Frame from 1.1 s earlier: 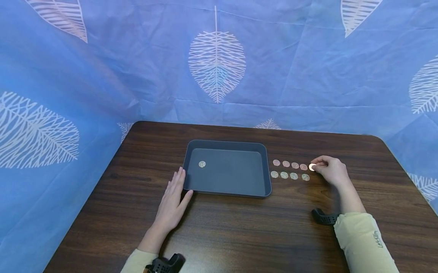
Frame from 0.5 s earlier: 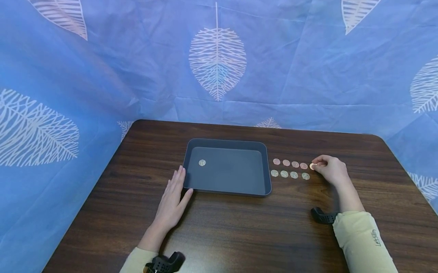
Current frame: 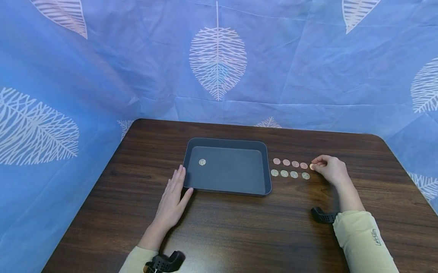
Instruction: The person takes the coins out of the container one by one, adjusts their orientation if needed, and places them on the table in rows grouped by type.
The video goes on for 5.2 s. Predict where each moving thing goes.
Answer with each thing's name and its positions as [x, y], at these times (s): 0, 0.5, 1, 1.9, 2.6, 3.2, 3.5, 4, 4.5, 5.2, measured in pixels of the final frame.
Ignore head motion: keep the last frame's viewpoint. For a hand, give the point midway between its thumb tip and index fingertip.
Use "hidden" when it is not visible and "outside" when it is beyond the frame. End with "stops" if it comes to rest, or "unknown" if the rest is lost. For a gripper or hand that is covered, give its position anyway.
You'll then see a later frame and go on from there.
gold coin: [202, 162] [202, 162] [202, 162] [202, 162] [202, 162] [202, 162] [202, 163] [204, 167] [203, 166] [239, 159]
right hand: [317, 164] [317, 166] [319, 160] [251, 146] [208, 154] [206, 161] [206, 163] [208, 168] [208, 166] [243, 157]

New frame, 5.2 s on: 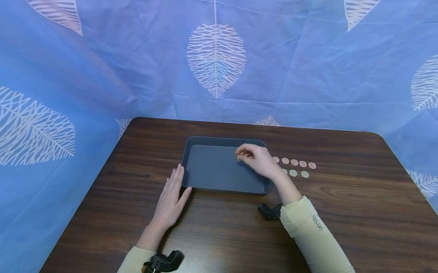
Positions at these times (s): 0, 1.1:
gold coin: [238, 158] [313, 171]
right hand: [242, 156] [317, 168]

